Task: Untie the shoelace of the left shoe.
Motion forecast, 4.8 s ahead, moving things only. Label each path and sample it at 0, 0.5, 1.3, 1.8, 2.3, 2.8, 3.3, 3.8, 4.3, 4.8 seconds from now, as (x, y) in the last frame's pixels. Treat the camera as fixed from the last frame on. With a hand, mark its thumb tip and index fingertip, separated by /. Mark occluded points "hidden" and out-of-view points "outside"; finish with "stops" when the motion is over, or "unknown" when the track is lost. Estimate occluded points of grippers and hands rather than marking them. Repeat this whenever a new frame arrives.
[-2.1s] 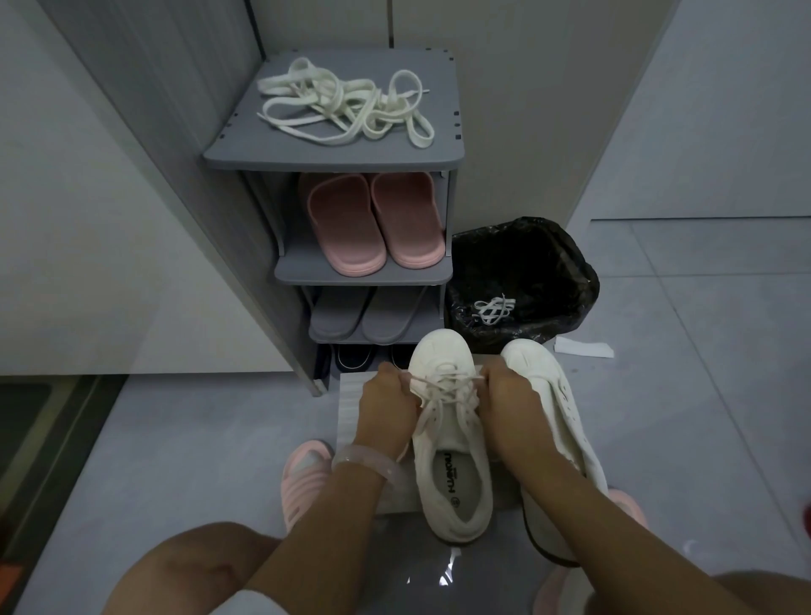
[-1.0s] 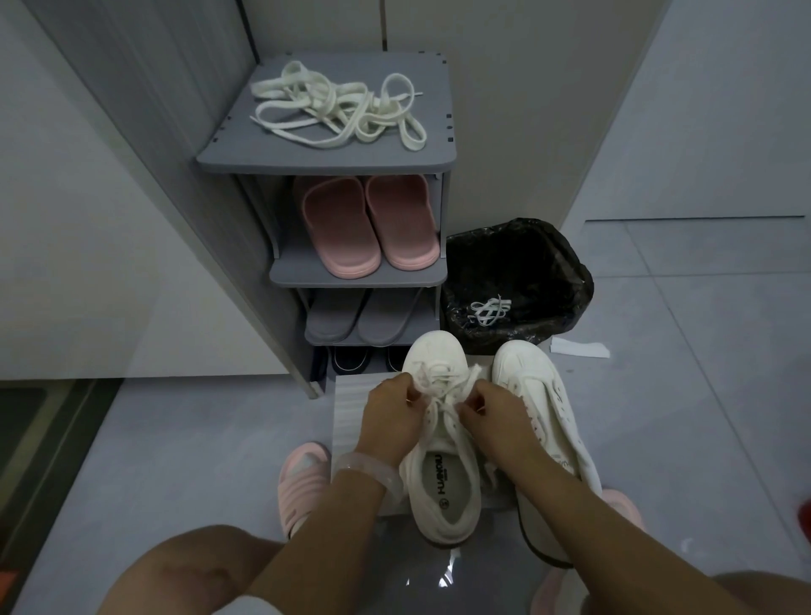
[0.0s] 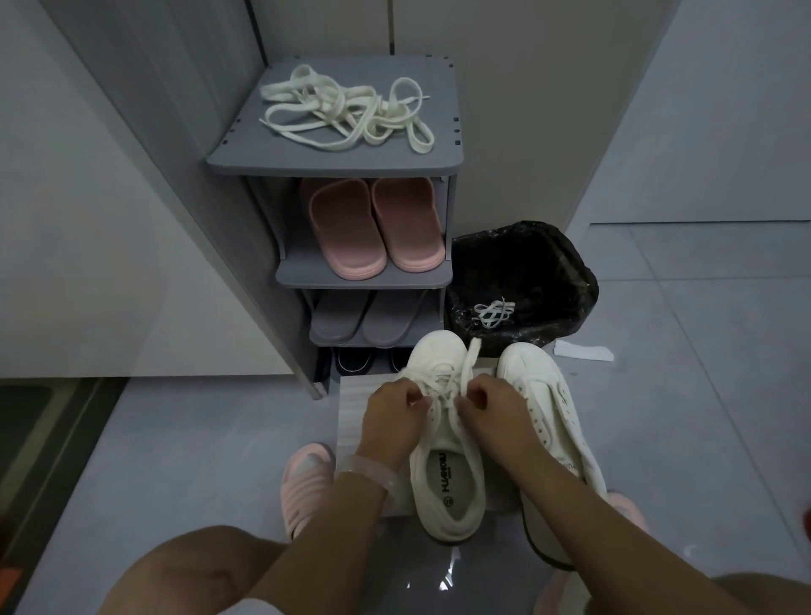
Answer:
single white shoelace: (444, 387) (443, 393) (444, 388) (443, 386) (447, 390) (363, 431) (438, 396) (439, 398) (438, 399) (445, 396)
left hand: (424, 393)/(423, 399) (362, 367)/(365, 371) (338, 345)/(345, 350) (370, 368)/(357, 342) (425, 388)/(426, 392) (430, 385)/(429, 384) (402, 377)/(408, 401) (424, 412)/(429, 412) (400, 387)/(391, 397) (431, 385)/(429, 386)
right hand: (457, 394)/(466, 403) (521, 363)/(518, 377) (553, 349)/(549, 350) (515, 364)/(512, 363) (467, 384)/(463, 386) (459, 385)/(454, 374) (469, 398)/(469, 387) (457, 396)/(456, 400) (483, 392)/(486, 390) (466, 413)/(466, 404)

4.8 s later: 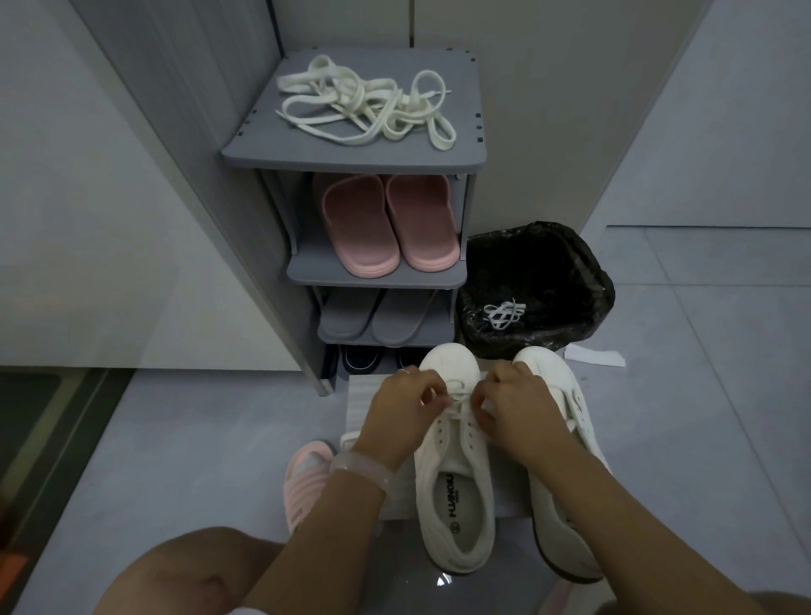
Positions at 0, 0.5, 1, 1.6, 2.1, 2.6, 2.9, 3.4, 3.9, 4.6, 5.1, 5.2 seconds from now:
left hand: (442, 388)/(440, 389) (405, 389)/(405, 391) (419, 385)/(432, 378) (425, 397)/(424, 392) (347, 367)/(343, 361) (431, 393)/(434, 388) (380, 372)/(384, 368) (259, 314)/(260, 315) (456, 402)/(436, 390) (440, 389)/(443, 392) (441, 385)/(448, 381) (442, 386)/(450, 381)
right hand: (477, 418)/(478, 408) (500, 403)/(502, 397) (493, 430)/(482, 409) (486, 438)/(481, 420) (550, 383)/(560, 375) (481, 406)/(477, 397) (516, 393)/(521, 383) (630, 328)/(635, 332) (476, 374)/(466, 363) (483, 376)/(478, 375) (466, 386)/(461, 380) (465, 385)/(458, 381)

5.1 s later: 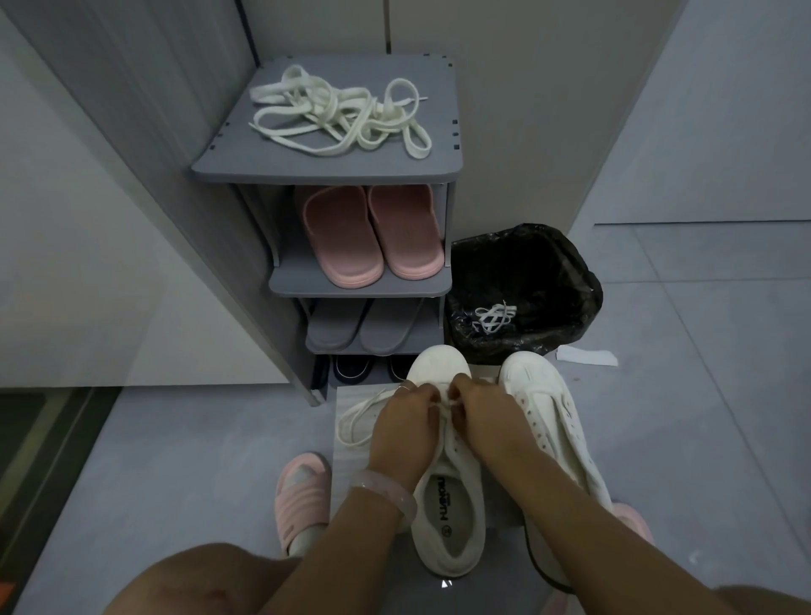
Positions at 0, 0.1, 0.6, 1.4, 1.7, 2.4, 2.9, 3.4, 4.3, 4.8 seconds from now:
white canvas sneaker: (447, 459) (448, 460) (445, 469) (446, 470) (445, 470) (447, 469) (447, 470) (448, 461) (443, 474) (444, 476)
left hand: (427, 395)/(435, 390) (429, 396)/(438, 390) (434, 410)/(430, 414) (422, 394)/(420, 384) (427, 406)/(431, 408) (412, 393)/(412, 390) (412, 398)/(414, 402) (425, 398)/(426, 391) (414, 409)/(411, 425) (379, 393)/(385, 394)
right hand: (453, 395)/(449, 388) (452, 394)/(445, 389) (454, 398)/(449, 386) (462, 400)/(458, 388) (461, 404)/(457, 390) (475, 397)/(468, 388) (468, 395)/(468, 401) (469, 397)/(476, 402) (461, 407)/(473, 382) (480, 396)/(476, 380)

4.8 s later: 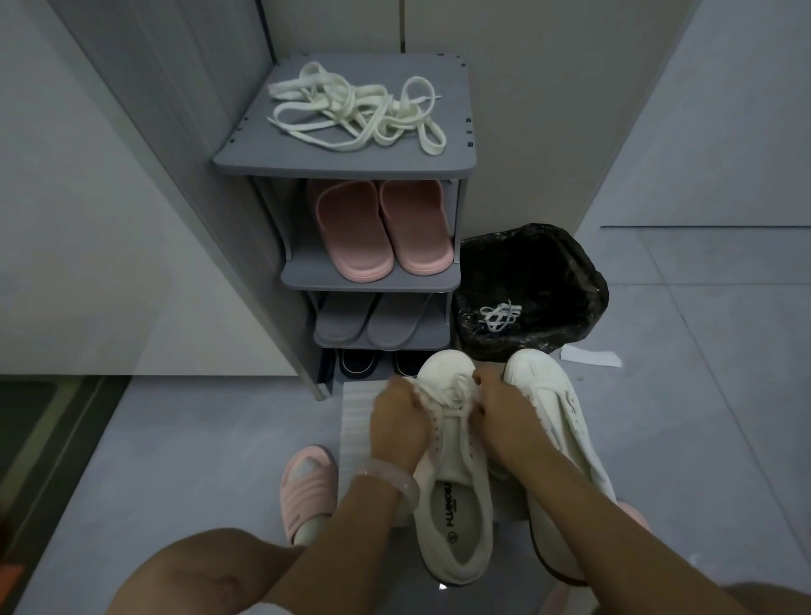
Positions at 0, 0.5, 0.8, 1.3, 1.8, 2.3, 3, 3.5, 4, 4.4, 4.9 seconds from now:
single white shoelace: (450, 396) (451, 404) (448, 403) (446, 396) (450, 403) (448, 392) (448, 387) (414, 402) (430, 406) (431, 404) (484, 326)
left hand: (389, 385)/(394, 387) (420, 401)/(421, 403) (421, 402)/(425, 399) (398, 387)/(403, 369) (427, 398)/(426, 401) (392, 384)/(394, 386) (412, 378)/(414, 381) (357, 319)/(361, 323) (429, 416)/(411, 414) (446, 423)/(441, 415) (455, 431)/(445, 440)
right hand: (488, 390)/(484, 375) (481, 391)/(473, 386) (477, 395)/(475, 389) (515, 389)/(510, 367) (481, 396)/(473, 388) (565, 359)/(569, 365) (445, 423)/(448, 380) (454, 425)/(464, 436) (448, 397)/(437, 386) (441, 388)/(442, 393) (547, 184)/(554, 195)

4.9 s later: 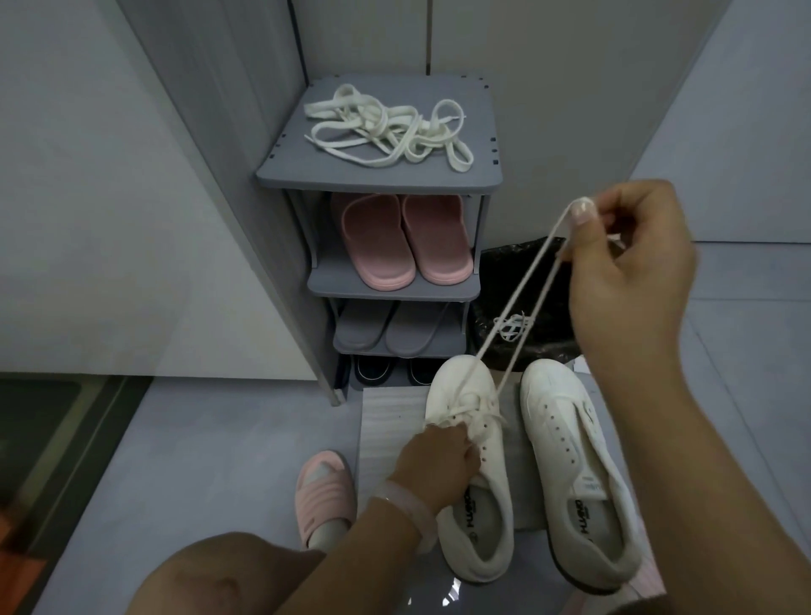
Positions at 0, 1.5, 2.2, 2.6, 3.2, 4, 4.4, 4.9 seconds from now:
white canvas sneaker: (474, 468) (472, 467) (471, 465) (465, 461) (464, 460) (456, 452) stops
single white shoelace: (513, 332) (472, 401) (468, 400) (469, 392) (452, 398) (458, 388) (461, 390) (442, 395)
left hand: (475, 437)/(464, 445) (435, 400)/(435, 405) (414, 392)/(424, 391) (340, 385)/(349, 375) (424, 407)/(421, 416) (389, 380)/(397, 387) (436, 375)/(443, 391) (402, 402)/(410, 415)
right hand: (575, 201)/(583, 212) (501, 393)/(505, 409) (508, 388)/(507, 396) (624, 373)/(630, 359) (483, 393)/(481, 389) (578, 367)/(578, 374) (481, 392)/(477, 387) (468, 387)/(474, 400)

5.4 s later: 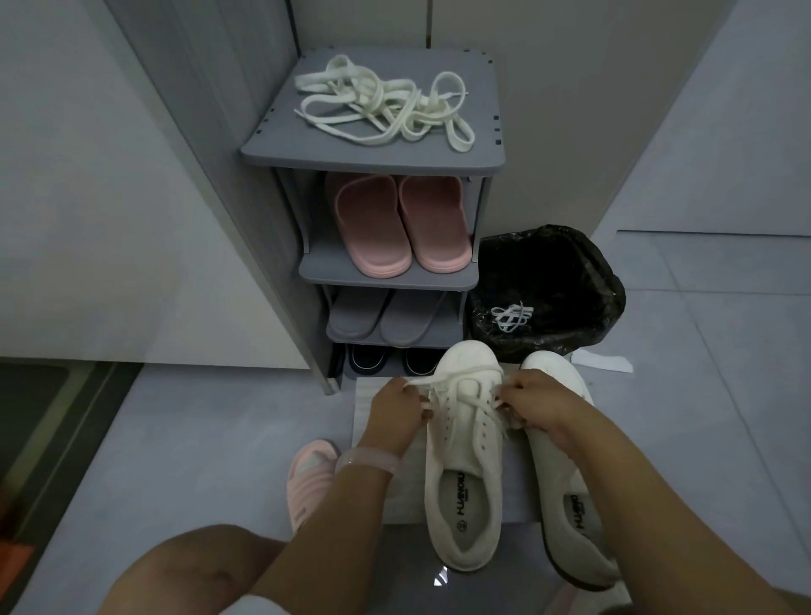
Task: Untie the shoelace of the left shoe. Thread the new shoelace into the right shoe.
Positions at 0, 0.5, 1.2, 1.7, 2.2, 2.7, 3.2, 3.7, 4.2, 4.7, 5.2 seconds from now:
single white shoelace: (464, 389) (472, 384) (421, 343) (397, 316) (470, 337) (502, 373) (517, 350) (514, 285) (512, 313) stops
bundle of cream shoelaces: (384, 104) (384, 104) (384, 104) (384, 104) (384, 104) (384, 104) (384, 104) (384, 104) (384, 104) (384, 104) (340, 119)
left hand: (412, 389)/(422, 393) (421, 374)/(435, 377) (385, 324)/(405, 328) (373, 301)/(388, 313) (492, 372)/(501, 380) (538, 372)/(572, 370) (468, 342)/(479, 336) (468, 342)/(491, 339) (422, 285)/(437, 264) (377, 286)/(386, 263) (301, 239)/(315, 233)
right hand: (498, 391)/(501, 406) (518, 358)/(526, 366) (455, 387)/(444, 372) (462, 391)/(449, 375) (478, 319)/(463, 306) (492, 409)/(481, 371) (547, 348)/(532, 346) (557, 270)/(541, 277) (588, 369)/(570, 370) (474, 182)/(451, 163) (357, 144)/(357, 152)

